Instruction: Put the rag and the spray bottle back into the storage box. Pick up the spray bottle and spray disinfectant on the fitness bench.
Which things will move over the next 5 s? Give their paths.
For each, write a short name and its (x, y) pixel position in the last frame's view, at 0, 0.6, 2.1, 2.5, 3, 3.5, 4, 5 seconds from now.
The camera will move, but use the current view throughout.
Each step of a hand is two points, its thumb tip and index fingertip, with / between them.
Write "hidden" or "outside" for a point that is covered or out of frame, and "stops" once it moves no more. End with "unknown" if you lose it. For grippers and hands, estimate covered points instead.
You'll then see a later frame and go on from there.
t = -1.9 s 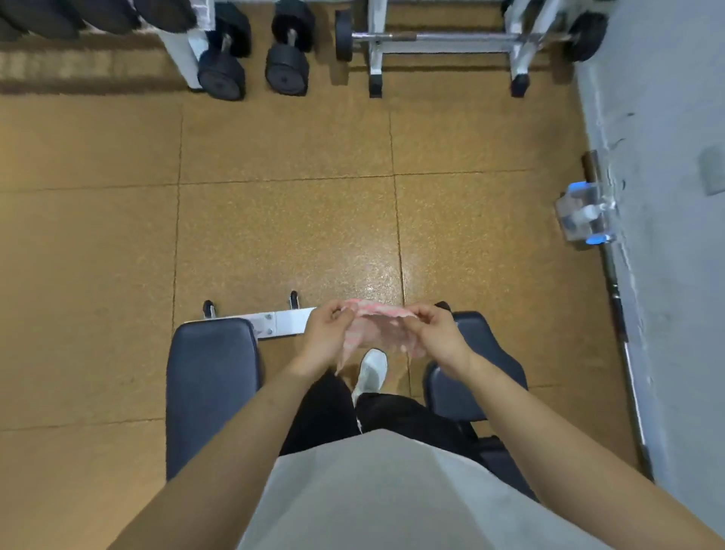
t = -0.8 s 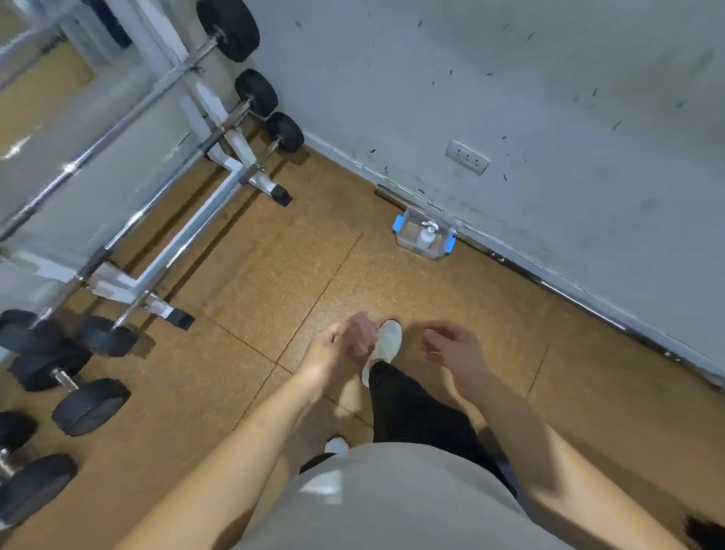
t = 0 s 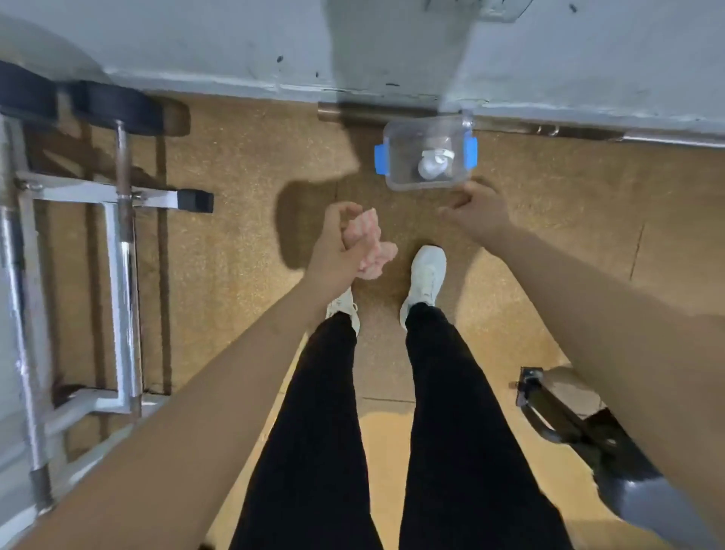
pink checkered rag: (369, 242) (385, 219) hidden hidden hidden hidden hidden hidden
white and teal spray bottle: (434, 164) (430, 166) outside outside outside outside outside outside
left hand: (377, 233)/(363, 212) (386, 210)/(390, 207) outside outside outside outside outside outside
right hand: (440, 213)/(449, 197) (438, 157)/(442, 154) outside outside outside outside outside outside

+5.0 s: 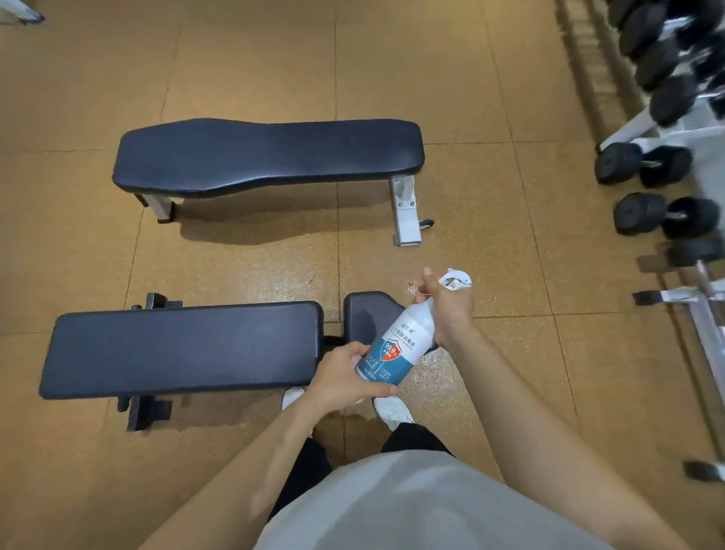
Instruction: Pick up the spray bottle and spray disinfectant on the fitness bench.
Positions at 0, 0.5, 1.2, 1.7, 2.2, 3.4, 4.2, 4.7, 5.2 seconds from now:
white and teal spray bottle: (403, 340) (328, 376) (325, 477) (297, 520) (217, 515) (82, 460) (33, 481) (6, 481) outside
left hand: (396, 390)/(378, 354) (302, 429)/(305, 391) (293, 531)/(299, 482) outside/(272, 521) outside/(202, 519) (33, 530)/(73, 476) outside/(27, 498) outside outside
right hand: (422, 272)/(435, 276) (352, 316)/(362, 319) (361, 412)/(372, 416) (340, 454)/(352, 457) (258, 446)/(272, 448) (110, 391)/(125, 395) (61, 406)/(77, 403) (28, 414)/(52, 404) outside

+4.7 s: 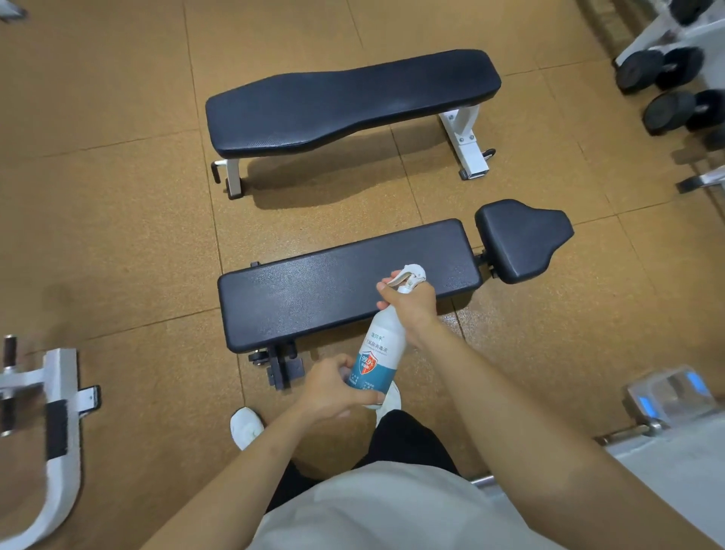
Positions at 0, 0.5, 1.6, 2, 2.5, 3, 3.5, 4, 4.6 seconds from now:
white and teal spray bottle: (382, 345) (227, 386) (135, 312) (77, 295) (33, 290) (68, 207) (70, 130) (40, 25) outside
left hand: (383, 399)/(364, 372) (207, 438)/(212, 402) (97, 348)/(108, 324) (16, 322)/(50, 301) outside/(8, 282) (0, 205)/(49, 198) (9, 141)/(41, 138) outside/(19, 31) outside
right hand: (381, 286)/(390, 279) (234, 318)/(253, 319) (166, 265)/(182, 268) (128, 259)/(138, 267) (100, 268)/(106, 280) (133, 203)/(128, 213) (108, 109)/(127, 117) (89, 7)/(97, 15) outside

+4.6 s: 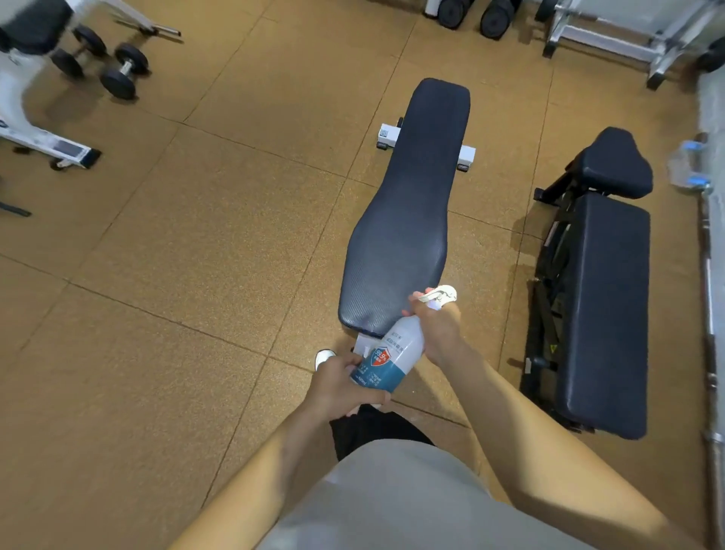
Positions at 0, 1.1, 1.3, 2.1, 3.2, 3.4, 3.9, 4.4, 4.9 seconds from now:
white and teal spray bottle: (395, 352) (303, 199) (298, 180) (350, 105) (353, 2) outside outside outside (347, 43)
left hand: (390, 404)/(373, 377) (265, 207)/(284, 198) (255, 183)/(278, 181) (317, 102)/(329, 108) outside outside outside outside (324, 14)/(340, 31)
right hand: (410, 299)/(422, 295) (347, 176)/(357, 188) (345, 158)/(357, 171) (392, 88)/(400, 100) (392, 3)/(393, 8) (397, 5)/(401, 10) (416, 4)/(416, 5) (400, 12)/(399, 14) (376, 67)/(373, 71)

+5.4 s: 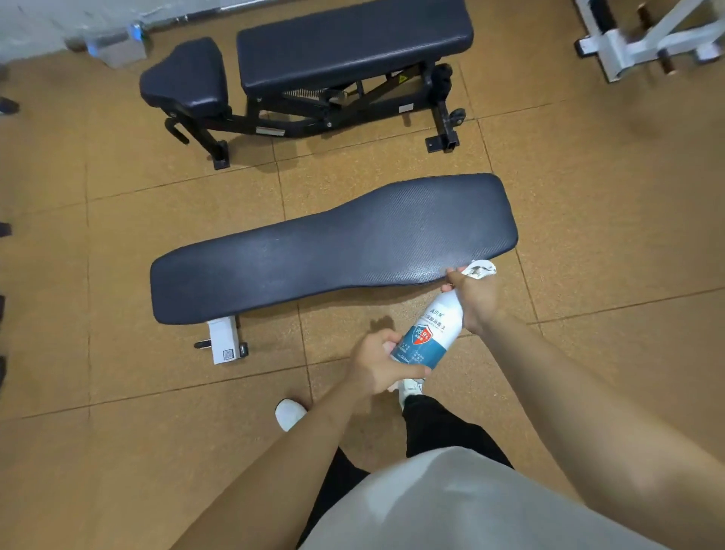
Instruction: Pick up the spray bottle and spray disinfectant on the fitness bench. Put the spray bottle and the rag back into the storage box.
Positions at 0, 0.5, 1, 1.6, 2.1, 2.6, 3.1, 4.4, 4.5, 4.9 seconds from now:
pink checkered rag: hidden hidden hidden (350, 413) (153, 514) outside hidden outside outside outside
white and teal spray bottle: (434, 329) (498, 312) (539, 326) (394, 352) (187, 429) outside outside outside outside outside
left hand: (428, 377)/(408, 348) (486, 348)/(463, 320) (520, 363)/(501, 333) (385, 406)/(369, 373) (181, 495)/(167, 459) outside outside outside outside outside
right hand: (444, 272)/(459, 272) (520, 258)/(530, 268) (575, 276)/(583, 282) (419, 278)/(427, 288) (180, 343)/(201, 352) outside outside outside outside outside

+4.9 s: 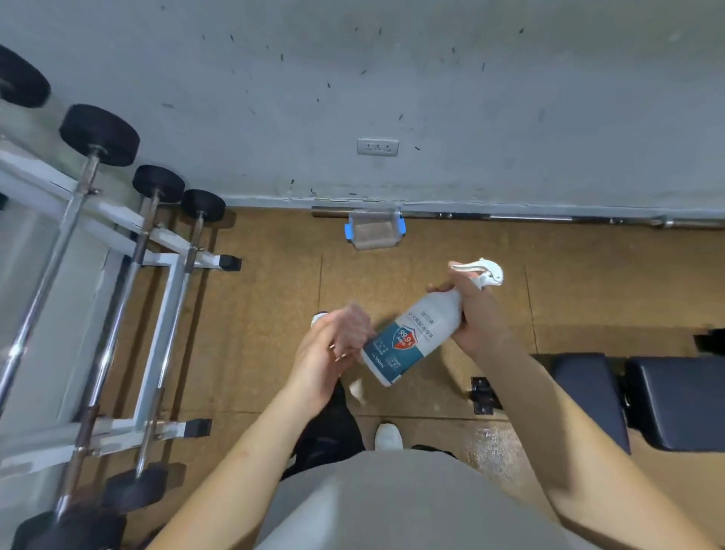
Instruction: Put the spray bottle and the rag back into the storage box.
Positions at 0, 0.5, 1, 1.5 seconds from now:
pink checkered rag: (352, 329) (325, 160) (356, 173) (359, 207)
white and teal spray bottle: (417, 333) (375, 176) (399, 166) (383, 197)
left hand: (345, 319)/(355, 322) (330, 144)/(334, 162) (355, 171)/(357, 174) (363, 212)/(362, 209)
right hand: (443, 276)/(447, 282) (374, 126)/(376, 138) (387, 146)/(387, 145) (380, 185)/(382, 181)

